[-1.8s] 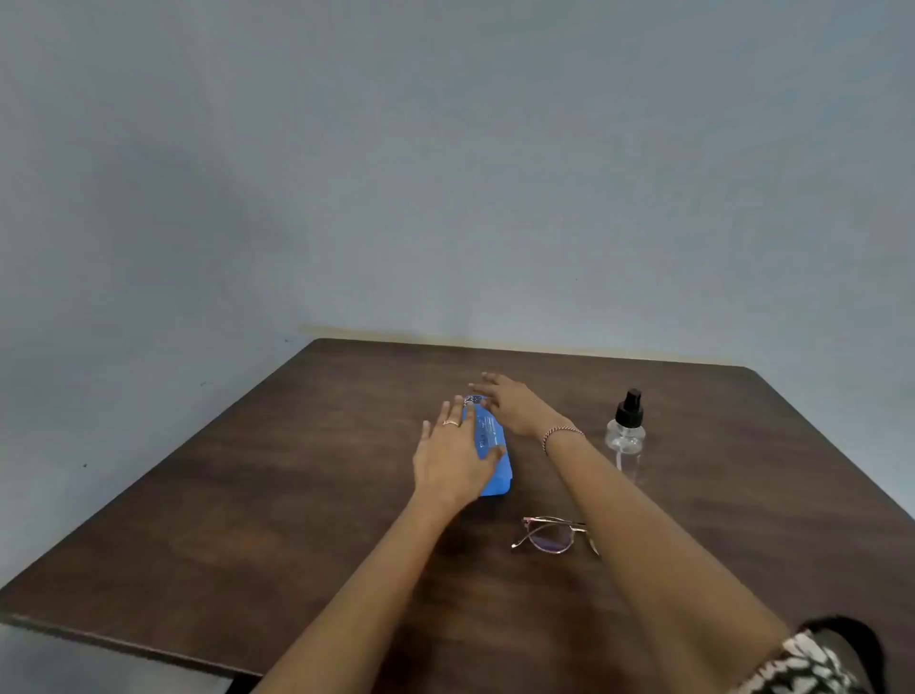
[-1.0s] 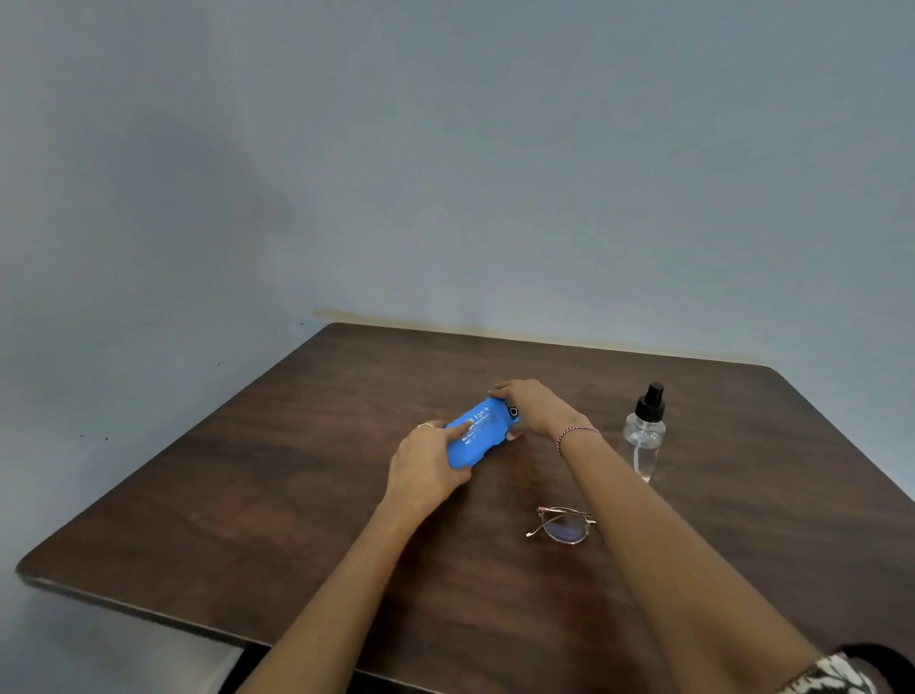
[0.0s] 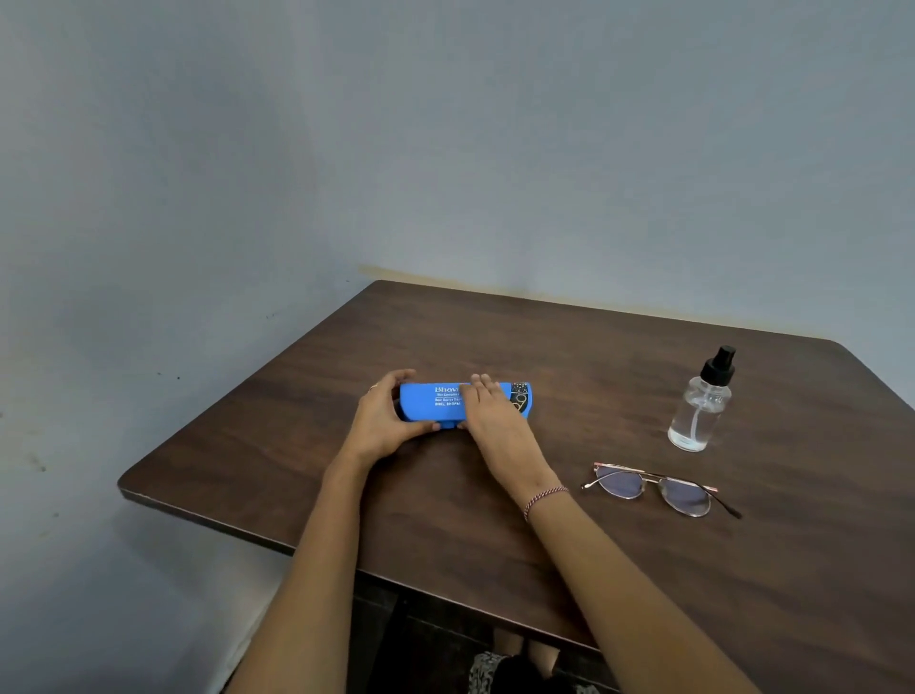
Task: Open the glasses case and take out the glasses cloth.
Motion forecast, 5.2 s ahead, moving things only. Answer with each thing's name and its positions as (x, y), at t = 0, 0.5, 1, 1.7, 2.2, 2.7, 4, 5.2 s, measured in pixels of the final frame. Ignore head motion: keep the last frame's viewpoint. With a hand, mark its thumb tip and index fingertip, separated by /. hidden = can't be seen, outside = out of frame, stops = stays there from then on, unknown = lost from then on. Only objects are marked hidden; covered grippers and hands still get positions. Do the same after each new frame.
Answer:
blue glasses case: (463, 402) (462, 403) (462, 393) (482, 393) stops
yellow glasses cloth: hidden hidden (470, 407) (470, 407) (470, 407) (477, 405) (485, 392) (522, 432)
left hand: (439, 427)/(414, 374) (436, 427)/(412, 368) (441, 431)/(369, 332) (416, 381)/(413, 372) (418, 397)/(432, 394) (422, 397)/(434, 391) (440, 388)/(452, 376) (513, 403)/(524, 414)
right hand: (472, 409)/(463, 367) (475, 407)/(459, 364) (460, 345)/(476, 357) (508, 372)/(520, 371) (540, 392)/(529, 382) (539, 395)/(532, 383) (534, 386)/(538, 386) (522, 434)/(523, 405)

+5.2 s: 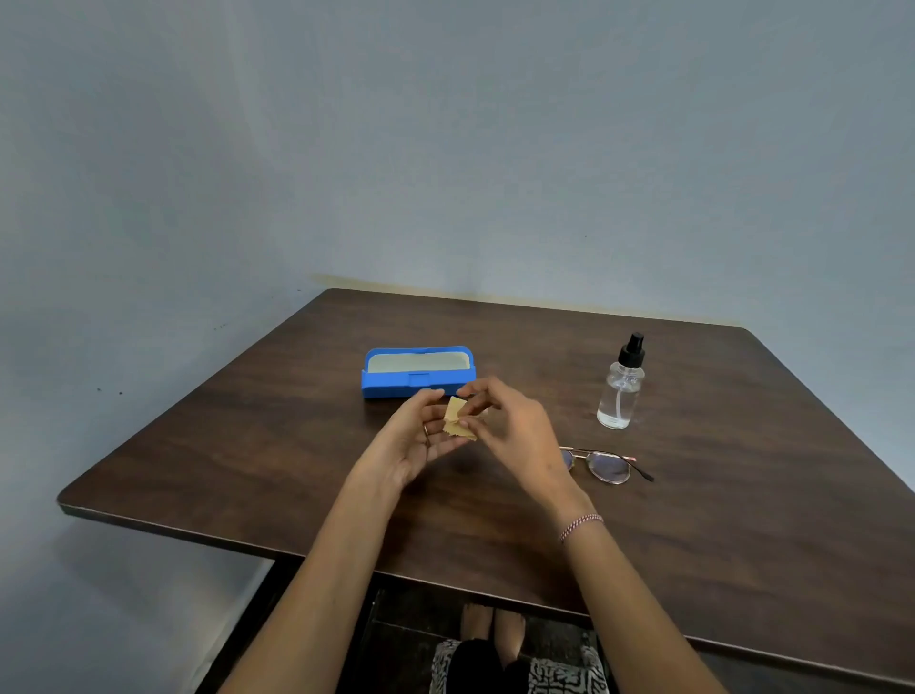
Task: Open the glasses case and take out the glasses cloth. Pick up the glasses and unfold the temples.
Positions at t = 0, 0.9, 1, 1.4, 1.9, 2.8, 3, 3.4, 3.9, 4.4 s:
yellow glasses cloth: (459, 418) (465, 435) (464, 440) stops
left hand: (454, 394)/(465, 404) (457, 439)/(460, 419) (455, 445)/(457, 423) (435, 413)/(430, 409) (374, 372)/(356, 382) (371, 371)/(348, 371) (409, 357)/(392, 348) (549, 404)/(549, 399) (552, 440)/(558, 435) (548, 436)/(556, 436)
right hand: (462, 422)/(460, 395) (467, 436)/(474, 410) (469, 444)/(473, 413) (471, 421)/(478, 398) (466, 364)/(475, 368) (478, 367)/(486, 351) (496, 369)/(497, 353) (577, 407)/(571, 393) (612, 449)/(605, 443) (626, 463)/(612, 454)

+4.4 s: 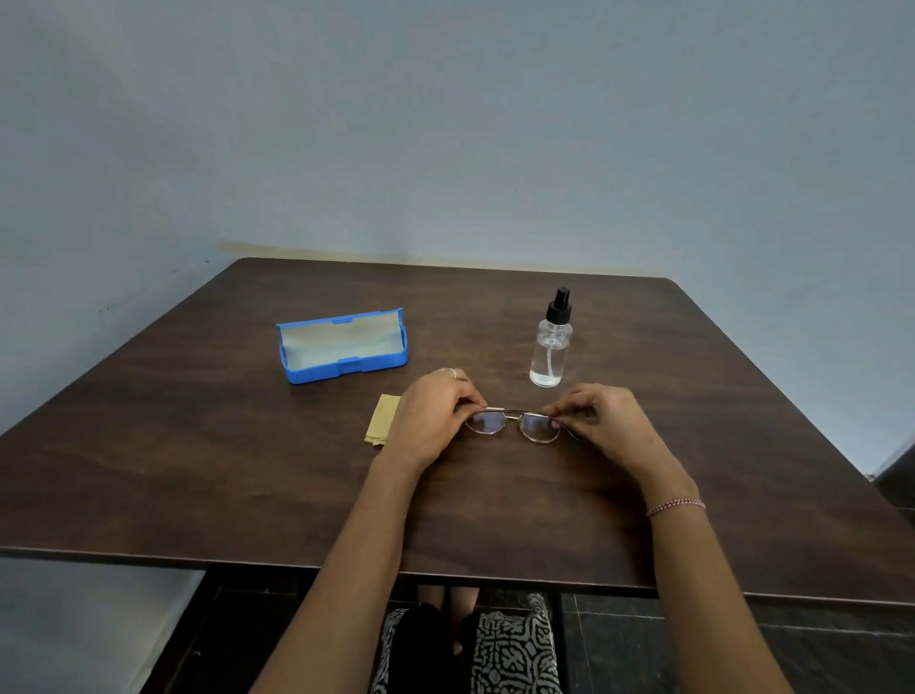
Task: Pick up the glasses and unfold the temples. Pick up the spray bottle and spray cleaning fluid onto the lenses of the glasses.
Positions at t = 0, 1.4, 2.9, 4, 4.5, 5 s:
metal-framed glasses: (513, 421) (517, 393) (486, 403) stops
clear spray bottle with black nozzle: (552, 341) (552, 341) (552, 341) (572, 324) (605, 336) (604, 337)
left hand: (478, 401)/(487, 401) (465, 367)/(462, 356) (433, 348)/(433, 345) (574, 327)/(571, 294) (468, 348)/(454, 344) (430, 382)/(420, 367)
right hand: (557, 420)/(543, 413) (571, 384)/(575, 376) (558, 363)/(548, 375) (570, 320)/(593, 266) (598, 305)/(628, 263) (595, 307)/(623, 264)

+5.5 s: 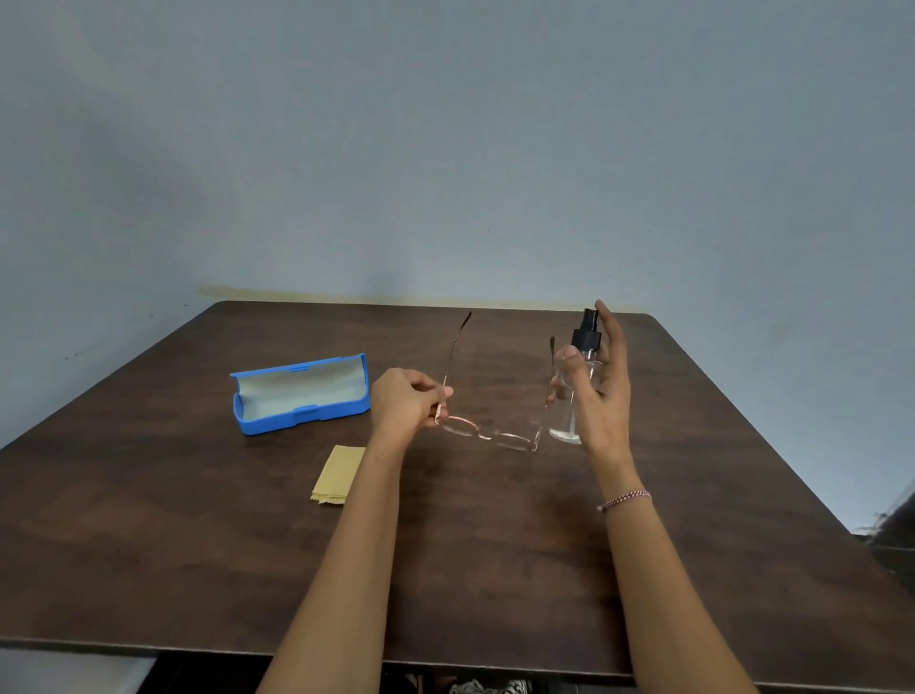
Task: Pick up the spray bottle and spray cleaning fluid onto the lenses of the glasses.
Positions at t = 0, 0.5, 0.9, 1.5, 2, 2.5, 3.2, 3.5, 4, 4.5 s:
metal-framed glasses: (488, 434) (488, 390) (487, 379) (488, 379) (469, 374) (506, 372) (499, 370) (492, 357) (485, 353) (497, 358)
clear spray bottle with black nozzle: (576, 379) (542, 388) (520, 399) (513, 397) (530, 404) (531, 406) (507, 408) (490, 406) (512, 400) (495, 398)
left hand: (450, 393)/(445, 396) (456, 360)/(458, 354) (456, 350)/(452, 341) (457, 348)/(454, 335) (432, 343)/(430, 332) (466, 354)/(464, 349) (469, 350)/(464, 339) (462, 348)/(457, 334) (454, 344)/(449, 331) (450, 357)/(447, 351)
right hand: (565, 345)/(599, 302) (515, 378)/(543, 313) (513, 404)/(510, 350) (509, 403)/(508, 350) (524, 402)/(527, 351) (527, 398)/(540, 346) (494, 400)/(508, 345) (483, 394)/(498, 351) (514, 387)/(533, 345) (497, 394)/(508, 342)

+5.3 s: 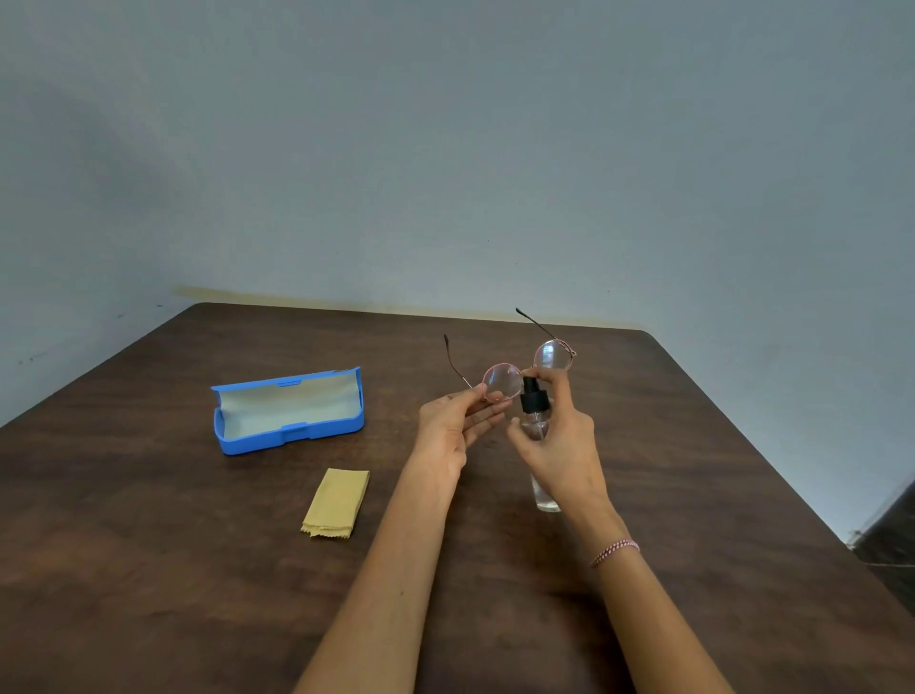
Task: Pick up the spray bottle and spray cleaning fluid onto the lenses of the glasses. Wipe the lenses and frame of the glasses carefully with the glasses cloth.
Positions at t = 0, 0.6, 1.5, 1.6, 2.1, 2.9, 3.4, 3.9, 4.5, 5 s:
yellow glasses cloth: (336, 502) (336, 502) (336, 502) (336, 502) (337, 503) (443, 408) (468, 377) (429, 393) (449, 369) (427, 373)
metal-framed glasses: (528, 368) (531, 380) (490, 369) (465, 365) (384, 357) (440, 369) (469, 394) (467, 388) (475, 364) (452, 362)
clear spray bottle with black nozzle: (540, 444) (591, 423) (607, 416) stops
left hand: (490, 392)/(492, 395) (490, 390)/(493, 396) (439, 378)/(433, 379) (412, 370)/(404, 373) (321, 358)/(312, 354) (389, 361)/(387, 356) (433, 372)/(427, 372) (415, 371)/(409, 370) (434, 362)/(450, 366) (419, 368)/(432, 350)
right hand: (510, 420)/(521, 372) (566, 392)/(598, 351) (594, 378)/(637, 350) (541, 381)/(560, 351) (324, 492)/(332, 468) (441, 392)/(432, 388) (462, 371)/(475, 369) (423, 397)/(428, 377) (468, 385)/(457, 360) (444, 391)/(426, 362)

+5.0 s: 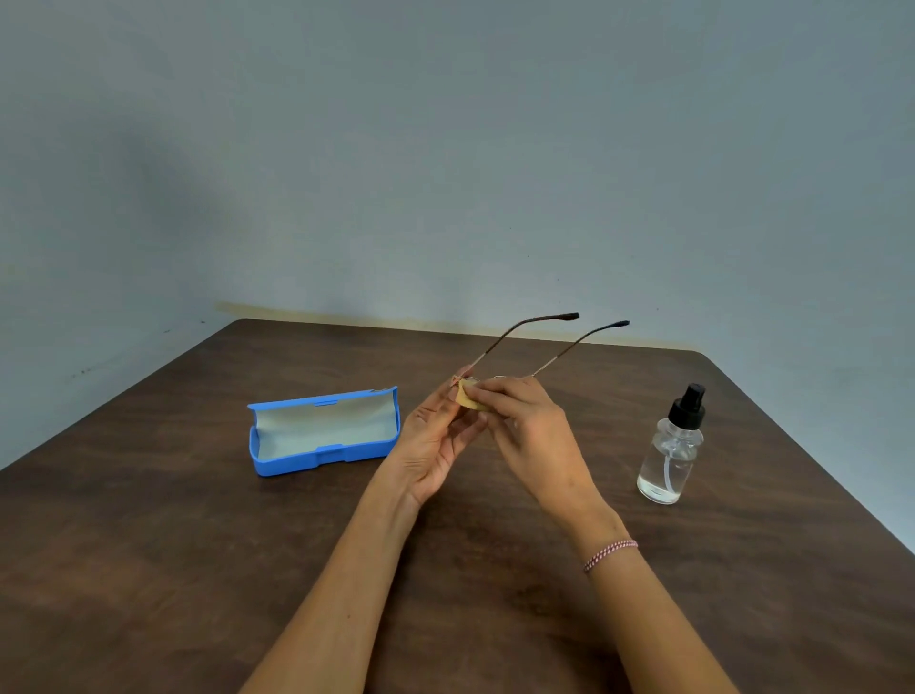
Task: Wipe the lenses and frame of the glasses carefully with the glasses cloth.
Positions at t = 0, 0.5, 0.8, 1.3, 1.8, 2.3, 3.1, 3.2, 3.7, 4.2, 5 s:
yellow glasses cloth: (469, 395) (475, 390) (481, 397) (477, 391) (479, 398) (482, 388) (483, 388) (470, 388) (467, 397) (489, 393) (472, 398)
metal-framed glasses: (497, 384) (496, 390) (493, 400) (488, 375) (490, 388) (488, 381) (475, 376) (475, 372) (475, 369) (489, 373) (480, 367)
left hand: (462, 389)/(475, 370) (479, 402)/(493, 371) (483, 411)/(492, 374) (477, 409)/(484, 369) (478, 418)/(484, 379) (478, 405)/(487, 371) (461, 381)/(468, 362) (466, 381)/(470, 363) (460, 382)/(469, 361) (479, 395)/(484, 365) (463, 383)/(472, 355)
right hand: (488, 415)/(470, 383) (492, 406)/(469, 367) (508, 414)/(473, 375) (482, 405)/(470, 371) (487, 407)/(475, 384) (494, 402)/(484, 381) (496, 403)/(490, 374) (487, 404)/(481, 376) (487, 401)/(476, 378) (502, 395)/(494, 387) (486, 398)/(479, 380)

